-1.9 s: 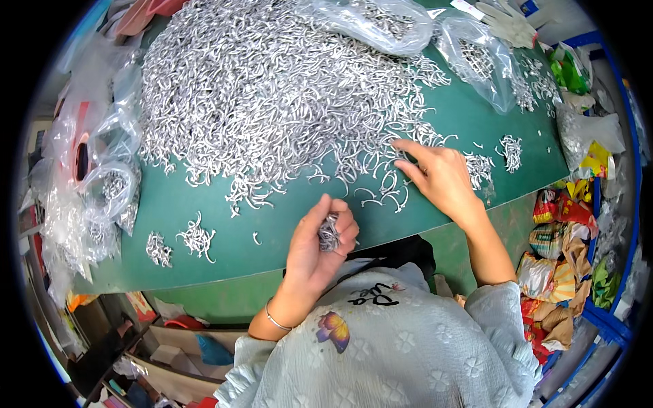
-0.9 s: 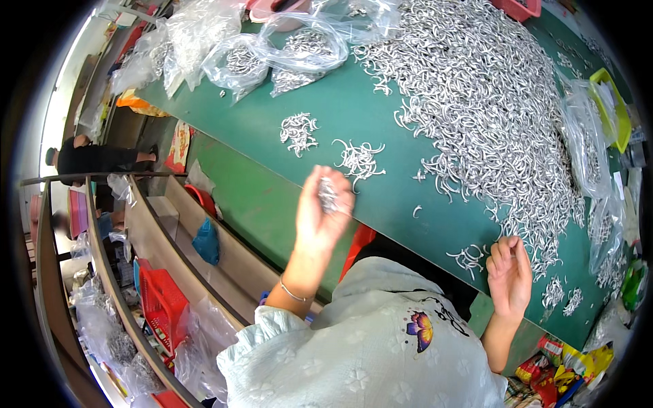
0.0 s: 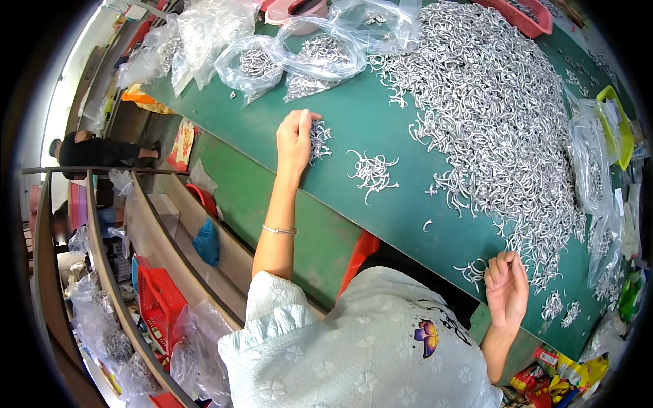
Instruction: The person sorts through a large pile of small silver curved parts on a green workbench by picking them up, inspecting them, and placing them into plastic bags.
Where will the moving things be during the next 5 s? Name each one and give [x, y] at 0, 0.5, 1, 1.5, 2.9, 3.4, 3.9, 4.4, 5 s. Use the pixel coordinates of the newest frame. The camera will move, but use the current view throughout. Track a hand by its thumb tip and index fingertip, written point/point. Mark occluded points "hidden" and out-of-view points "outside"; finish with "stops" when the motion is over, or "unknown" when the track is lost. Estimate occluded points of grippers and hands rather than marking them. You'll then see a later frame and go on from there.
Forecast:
left hand: [307, 111]/[317, 119] [308, 126]/[308, 118] [296, 114]/[299, 104] [463, 233]/[483, 229] [466, 273]/[478, 247] [471, 251]/[488, 250] [486, 239]/[493, 230] [501, 276]/[515, 258] [485, 242]/[496, 237]
right hand: [516, 257]/[508, 259] [546, 272]/[538, 252] [567, 297]/[567, 287] [523, 296]/[542, 282] [497, 274]/[504, 272] [513, 249]/[528, 232] [511, 275]/[523, 266] [533, 287]/[537, 287] [512, 275]/[521, 271]

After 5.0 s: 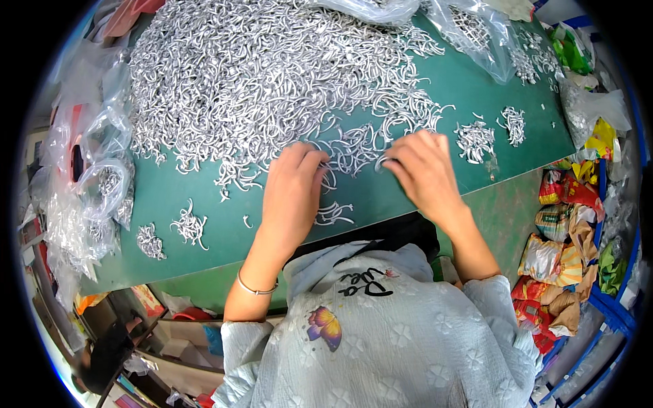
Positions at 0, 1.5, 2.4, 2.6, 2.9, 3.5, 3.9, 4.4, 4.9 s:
left hand: [322, 172]/[325, 158] [326, 257]/[320, 232] [344, 230]/[343, 214] [325, 210]/[318, 190] [309, 179]/[302, 158] [300, 187]/[303, 176] [288, 191]/[289, 181] [275, 182]/[272, 165] [340, 214]/[341, 203]
right hand: [391, 163]/[393, 153] [362, 186]/[351, 174] [389, 130]/[382, 117] [372, 137]/[367, 118] [387, 143]/[381, 133] [378, 147]/[374, 120] [383, 154]/[377, 148] [377, 173]/[372, 160] [335, 148]/[331, 134]

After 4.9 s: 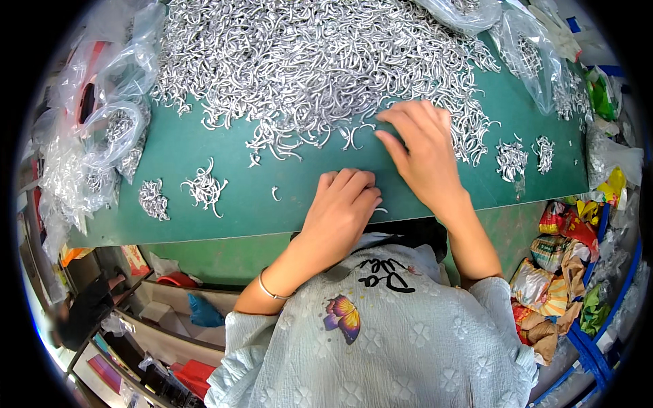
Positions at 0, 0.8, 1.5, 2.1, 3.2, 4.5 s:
short silver curved part: [274, 193] [274, 193] [274, 193] hidden [265, 176] [300, 176]
left hand: [374, 203]/[378, 192] [307, 186]/[303, 176] [238, 179]/[227, 170] [294, 188]/[291, 173] [260, 181]/[253, 170] [233, 193]/[216, 184]
right hand: [383, 135]/[384, 121] [346, 182]/[334, 160] [329, 157]/[313, 149] [353, 128]/[350, 124] [286, 169]/[284, 163] [528, 157]/[531, 158]

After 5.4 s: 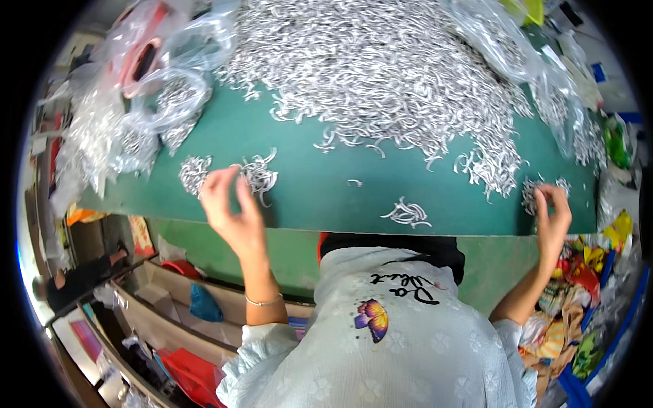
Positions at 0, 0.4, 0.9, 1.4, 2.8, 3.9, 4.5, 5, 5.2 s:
small bunch of silver curved parts: hidden hidden hidden hidden [353, 185] hidden [322, 197] [324, 192] [329, 189]
left hand: [244, 179]/[238, 167] [362, 174]/[375, 144] [355, 183]/[358, 166] [337, 178]/[337, 165] [356, 193]/[351, 177] [338, 196]/[334, 186] [332, 191]/[326, 180] stops
right hand: [537, 194]/[539, 191] [410, 170]/[407, 149] [420, 159]/[422, 142] [412, 160]/[413, 149] [348, 156]/[340, 143] [468, 167]/[473, 161] [375, 170]/[367, 158] [363, 176]/[362, 168] [349, 177]/[349, 169]

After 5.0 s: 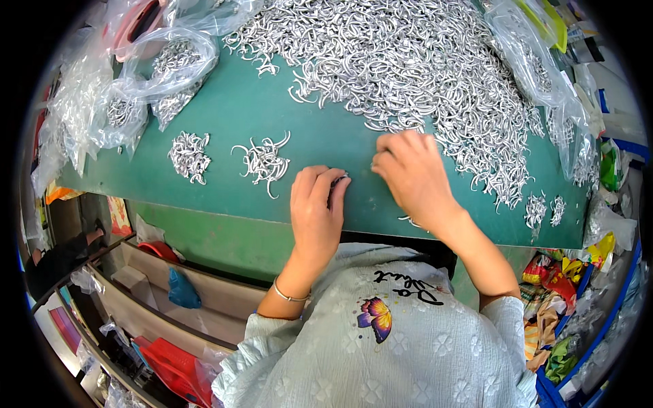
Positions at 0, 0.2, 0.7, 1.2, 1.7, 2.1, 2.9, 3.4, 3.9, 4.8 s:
small bunch of silver curved parts: [336, 186] [343, 183] [349, 190] [347, 183] [349, 183] [347, 183] [347, 183] [347, 183] [341, 186] [330, 191]
left hand: [344, 182]/[338, 173] [349, 185]/[343, 171] [350, 197]/[350, 182] [346, 192]/[343, 171] [359, 197]/[352, 170] [352, 191]/[348, 168] [359, 192]/[362, 179] [349, 188]/[349, 170] [352, 190]/[353, 174] [336, 188]/[339, 173]
right hand: [380, 173]/[381, 165] [367, 174]/[368, 165] [380, 136]/[380, 127] [365, 165]/[360, 153] [364, 158]/[362, 148] [372, 166]/[374, 161] [479, 175]/[485, 172] [416, 148]/[415, 130] [465, 169]/[468, 165] [521, 200]/[526, 196]

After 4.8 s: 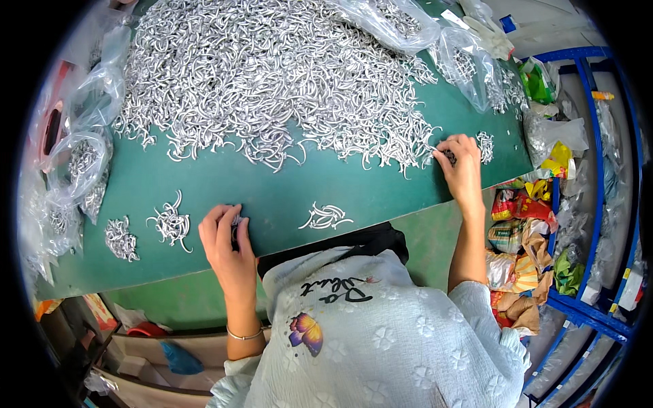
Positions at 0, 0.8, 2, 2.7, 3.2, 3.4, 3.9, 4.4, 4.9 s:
small bunch of silver curved parts: [236, 226] hidden [247, 218] [243, 222] [250, 217] [250, 217] [238, 222] [239, 222] [232, 225]
silver curved part: hidden hidden hidden hidden [262, 205] [270, 208] [274, 205] [306, 189] [400, 156]
left hand: [241, 221]/[236, 207] [247, 221]/[240, 208] [259, 231]/[236, 204] [244, 237]/[229, 217] [247, 235]/[239, 207] [247, 230]/[240, 211] [260, 227]/[247, 211] [260, 224]/[249, 208] [248, 229]/[232, 210]
right hand: [437, 153]/[442, 146] [328, 131]/[321, 116] [270, 135]/[271, 131] [251, 208]/[247, 197] [272, 212]/[254, 197] [274, 217]/[260, 203] [284, 206]/[276, 198] [312, 192]/[306, 183] [395, 160]/[395, 153]

